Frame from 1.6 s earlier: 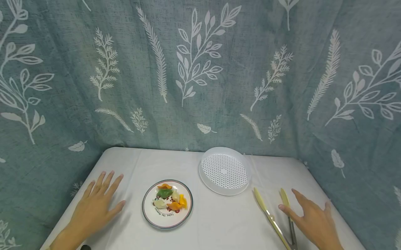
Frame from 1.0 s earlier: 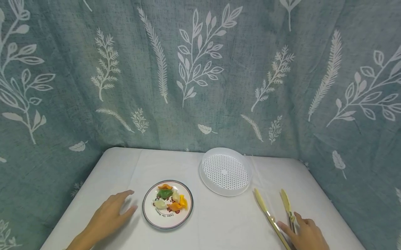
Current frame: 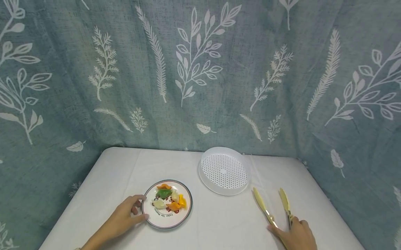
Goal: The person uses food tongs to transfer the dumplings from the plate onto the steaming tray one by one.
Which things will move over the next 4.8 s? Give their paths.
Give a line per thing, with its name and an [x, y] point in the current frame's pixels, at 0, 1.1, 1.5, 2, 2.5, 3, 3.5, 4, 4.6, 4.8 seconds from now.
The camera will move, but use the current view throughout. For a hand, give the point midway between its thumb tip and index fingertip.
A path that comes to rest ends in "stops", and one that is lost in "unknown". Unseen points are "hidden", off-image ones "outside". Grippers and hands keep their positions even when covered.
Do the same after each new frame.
yellow-tipped metal tongs: [281, 220] [283, 208] [280, 202] [263, 200] [248, 204] [229, 205] [217, 208] [211, 211] [208, 210] [208, 208]
right hand: [282, 223] [285, 211] [280, 204] [263, 205] [251, 207] [236, 204] [224, 207] [219, 211] [216, 209] [215, 208]

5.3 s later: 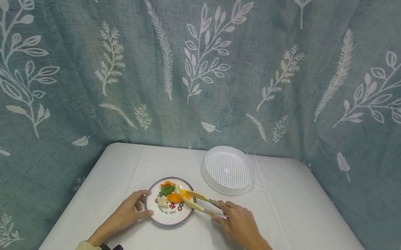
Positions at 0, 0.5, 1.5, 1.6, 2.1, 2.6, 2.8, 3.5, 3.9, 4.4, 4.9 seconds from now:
yellow-tipped metal tongs: [212, 208] [217, 203] [242, 186] [243, 185] [251, 179] [251, 175] [251, 174] [252, 172] [252, 172] [247, 177] [239, 184]
yellow dumpling: [185, 195] [191, 190] [218, 167] [221, 166] [232, 162] [235, 161] stops
right hand: [218, 208] [225, 204] [248, 187] [250, 185] [257, 180] [258, 176] [257, 177] [257, 175] [256, 175] [251, 179] [243, 185]

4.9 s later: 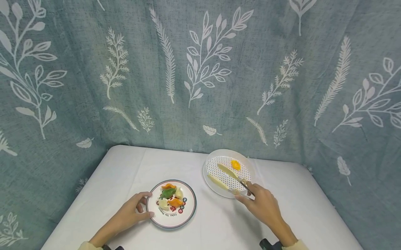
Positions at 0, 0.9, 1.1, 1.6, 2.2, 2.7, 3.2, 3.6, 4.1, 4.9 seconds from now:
yellow-tipped metal tongs: [239, 187] [222, 206] [218, 210] [212, 215] [206, 215] [206, 214] [206, 213] [212, 207] [222, 199] [240, 184]
orange dumpling: [175, 203] [175, 203] [175, 203] [175, 203] [175, 203] [175, 203] [178, 201] [183, 194] [194, 184] [216, 166]
right hand: [243, 187] [227, 205] [223, 209] [217, 213] [212, 213] [211, 212] [212, 210] [219, 207] [230, 199] [245, 184]

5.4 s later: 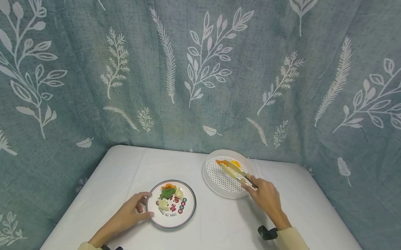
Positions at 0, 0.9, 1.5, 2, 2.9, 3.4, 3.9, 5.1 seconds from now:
yellow-tipped metal tongs: [243, 178] [243, 172] [242, 172] [242, 171] [233, 181] [224, 190] [217, 198] [208, 208]
right hand: [250, 178] [250, 172] [248, 174] [248, 173] [238, 181] [230, 189] [223, 198] [214, 207]

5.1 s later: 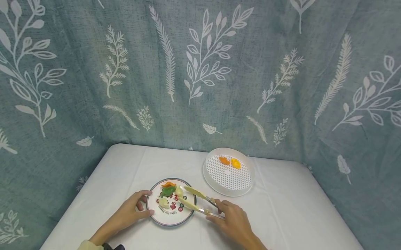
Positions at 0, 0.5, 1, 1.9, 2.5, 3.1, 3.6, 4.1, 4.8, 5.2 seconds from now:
yellow-tipped metal tongs: [208, 206] [204, 203] [204, 203] [203, 202] [203, 201] [203, 200] [208, 197] [217, 192] [232, 183] [236, 181]
pale cream dumpling: [179, 192] [179, 192] [179, 192] [179, 192] [179, 192] [180, 189] [185, 184] [194, 177] [211, 167] [215, 165]
right hand: [214, 205] [211, 203] [210, 202] [209, 201] [209, 200] [209, 200] [214, 197] [223, 192] [236, 183] [240, 182]

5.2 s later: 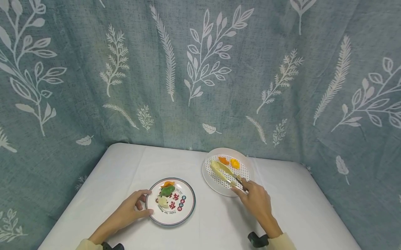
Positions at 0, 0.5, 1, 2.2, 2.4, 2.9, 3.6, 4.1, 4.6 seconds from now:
yellow-tipped metal tongs: [235, 181] [238, 181] [238, 179] [236, 174] [236, 174] [236, 174] [230, 179] [217, 189] [209, 199]
right hand: [239, 182] [242, 181] [243, 180] [241, 175] [240, 175] [242, 174] [234, 179] [223, 189] [215, 199]

